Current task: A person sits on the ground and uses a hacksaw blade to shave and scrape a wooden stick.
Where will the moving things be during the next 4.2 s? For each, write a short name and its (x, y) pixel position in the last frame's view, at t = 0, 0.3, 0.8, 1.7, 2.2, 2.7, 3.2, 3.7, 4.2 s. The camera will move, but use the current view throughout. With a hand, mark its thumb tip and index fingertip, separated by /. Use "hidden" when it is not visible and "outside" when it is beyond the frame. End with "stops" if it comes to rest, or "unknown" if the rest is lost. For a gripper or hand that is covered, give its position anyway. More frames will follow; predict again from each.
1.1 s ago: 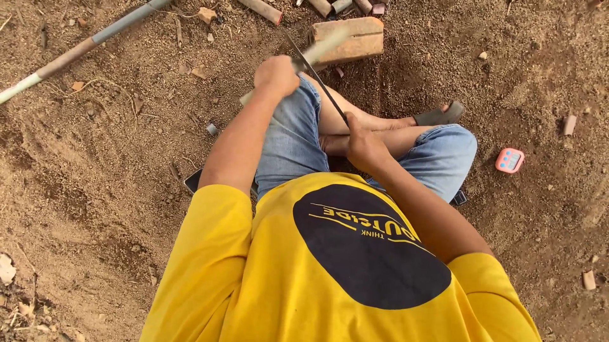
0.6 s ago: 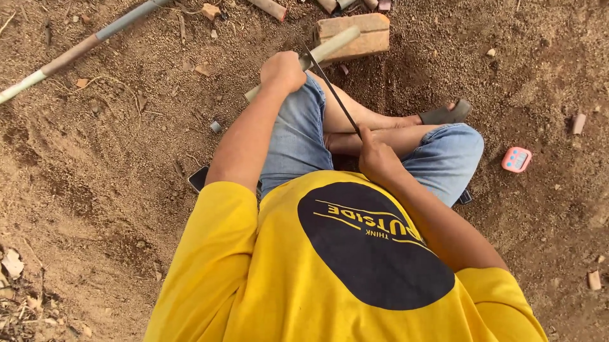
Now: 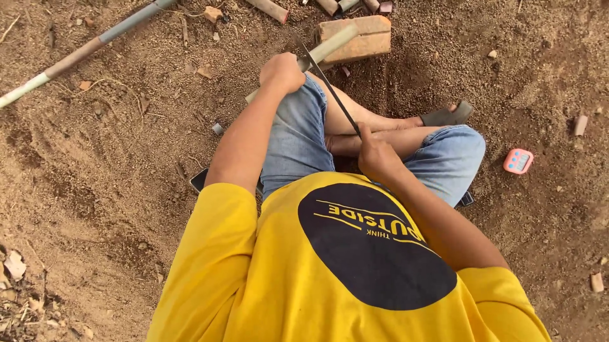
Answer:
thin dark hacksaw blade: (332, 90) (309, 57) (321, 74) (316, 72) (313, 69) (324, 82) (334, 94) (334, 97) (321, 76)
right hand: (365, 148)/(362, 124) (344, 123)/(343, 96) (357, 138)/(357, 114) (347, 137)/(349, 110) (346, 134)/(347, 109) (361, 141)/(360, 118) (365, 151)/(364, 130) (367, 151)/(366, 128) (355, 141)/(356, 117)

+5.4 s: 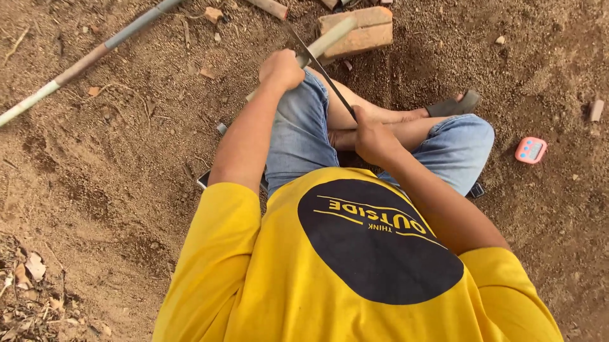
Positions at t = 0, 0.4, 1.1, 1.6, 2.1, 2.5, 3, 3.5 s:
pale grey-green pipe-like stick: (304, 58) (308, 63) (308, 58) (302, 55) (298, 59) (300, 61) (312, 65) (316, 76)
thin dark hacksaw blade: (323, 72) (315, 63) (312, 55) (322, 63) (324, 72) (330, 92) (346, 98) (345, 107)
left hand: (297, 74)/(295, 75) (297, 78)/(296, 78) (297, 74)/(297, 73) (297, 69)/(291, 67) (294, 70)/(290, 69) (298, 75)/(289, 73) (321, 76)/(303, 70) (314, 88)/(302, 81)
right hand: (360, 134)/(358, 110) (343, 124)/(346, 99) (344, 118)/(348, 93) (347, 128)/(355, 99) (362, 135)/(357, 107) (366, 141)/(359, 116) (372, 152)/(374, 133) (367, 143)/(364, 132)

